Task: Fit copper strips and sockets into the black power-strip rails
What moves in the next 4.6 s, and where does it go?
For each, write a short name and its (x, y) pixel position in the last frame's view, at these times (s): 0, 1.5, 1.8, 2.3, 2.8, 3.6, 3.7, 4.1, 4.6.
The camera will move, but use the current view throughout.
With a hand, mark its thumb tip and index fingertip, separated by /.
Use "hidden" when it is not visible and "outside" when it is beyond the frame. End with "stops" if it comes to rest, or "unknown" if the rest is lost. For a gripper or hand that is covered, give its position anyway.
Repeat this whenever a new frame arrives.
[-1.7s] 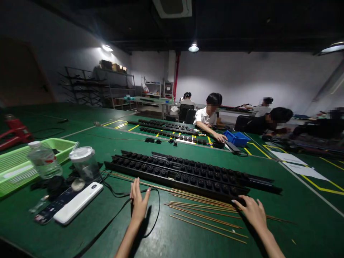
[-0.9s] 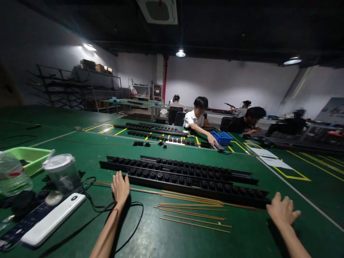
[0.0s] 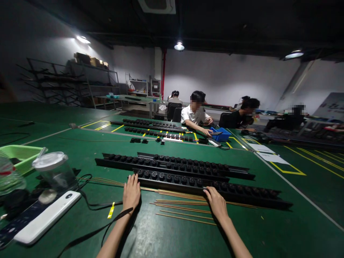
black power-strip rail with sockets: (207, 189) (221, 188) stops
bunch of short copper strips: (184, 204) (184, 204) (184, 204) (186, 203) (188, 204) (193, 205) (193, 205) (191, 205) (189, 204)
left hand: (138, 183)/(137, 174) (148, 182)/(150, 176) (151, 184)/(152, 174) (180, 199)/(179, 191) (180, 199)/(179, 194) (178, 195)/(179, 198) (178, 194)/(180, 194) (172, 197)/(173, 189) (151, 196)/(151, 190)
right hand: (205, 191)/(205, 188) (218, 195)/(218, 191) (222, 198)/(225, 189) (192, 203)/(195, 193) (195, 207)/(195, 198) (228, 220)/(226, 206) (228, 221)/(225, 206) (229, 220)/(226, 207) (233, 213)/(229, 208)

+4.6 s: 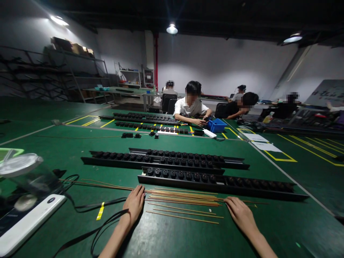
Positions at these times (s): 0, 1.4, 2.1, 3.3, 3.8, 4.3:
bunch of short copper strips: (184, 200) (182, 200) (181, 200) (187, 203) (186, 209) (186, 212)
bunch of long copper strips: (156, 191) (158, 191) (164, 192) (169, 195) stops
left hand: (143, 194)/(144, 188) (143, 200)/(147, 190) (149, 195)/(152, 187) (178, 195)/(180, 195) (178, 207)/(181, 205) (180, 228)/(182, 225)

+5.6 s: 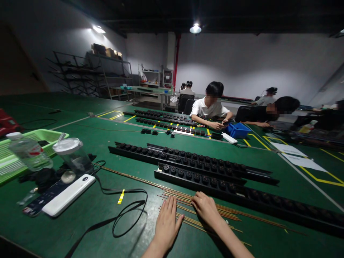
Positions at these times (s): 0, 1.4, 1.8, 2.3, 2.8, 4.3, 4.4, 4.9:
bunch of short copper strips: (198, 213) (198, 216) (198, 215) (201, 221) (200, 220) (200, 211) (200, 210) (200, 207)
left hand: (182, 216)/(177, 198) (180, 219)/(177, 201) (183, 230)/(186, 210) (184, 239)/(190, 224) (185, 232)/(185, 210) (198, 220)/(197, 199) (199, 220)/(198, 200) (199, 216)/(197, 195)
right hand: (194, 200)/(194, 205) (190, 202)/(189, 199) (198, 193)/(192, 192) (196, 221)/(185, 210) (196, 225)/(184, 210) (202, 212)/(202, 196) (204, 213)/(204, 197) (220, 220)/(218, 203)

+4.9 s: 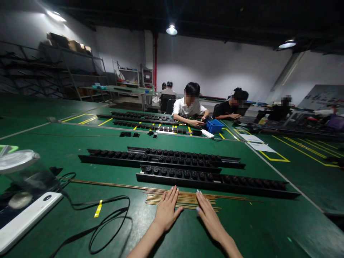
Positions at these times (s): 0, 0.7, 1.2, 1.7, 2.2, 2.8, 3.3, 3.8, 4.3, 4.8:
right hand: (200, 207)/(199, 193) (234, 198)/(225, 193) (230, 198)/(220, 193) (230, 198)/(220, 193) (227, 198)/(217, 193) (224, 197)/(215, 193) (224, 197)/(215, 192) (232, 199)/(222, 195) (228, 199)/(218, 195) (227, 196)/(216, 194)

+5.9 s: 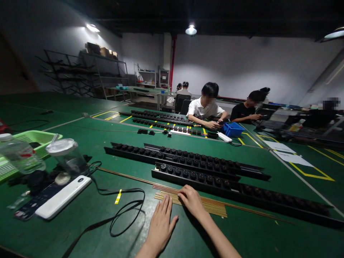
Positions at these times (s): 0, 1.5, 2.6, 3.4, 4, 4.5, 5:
left hand: (176, 217)/(173, 198) (175, 216)/(172, 198) (176, 217)/(173, 201) (175, 210)/(174, 195) (163, 213)/(160, 196) (169, 219)/(168, 202) (173, 217)/(173, 202)
right hand: (181, 193)/(178, 195) (173, 193)/(172, 195) (169, 198)/(171, 195) (177, 187)/(176, 190) (179, 207)/(174, 208) (170, 198)/(169, 199) (173, 194)/(173, 196)

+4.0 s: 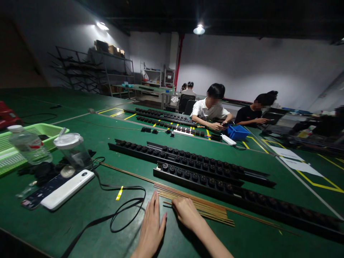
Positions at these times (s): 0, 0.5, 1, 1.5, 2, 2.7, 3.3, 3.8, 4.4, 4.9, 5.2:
bunch of short copper strips: (195, 207) (193, 206) (193, 206) (193, 206) (192, 203) (192, 203) (186, 199) (193, 201) stops
left hand: (164, 213)/(161, 196) (169, 219)/(169, 202) (173, 218)/(174, 202) (174, 218)/(173, 205) (175, 215)/(175, 199) (169, 225)/(169, 206) (175, 217)/(171, 197) (160, 168)/(161, 161) (161, 153)/(167, 153) (157, 164)/(159, 159) (151, 185)/(152, 180)
right hand: (179, 208)/(175, 208) (171, 199)/(170, 199) (174, 194)/(174, 197) (173, 197)/(172, 196) (179, 187)/(176, 186) (174, 207)/(170, 208) (215, 203)/(210, 198) (252, 182)/(235, 172) (247, 180)/(230, 172) (244, 205)/(241, 198) (236, 219)/(236, 210)

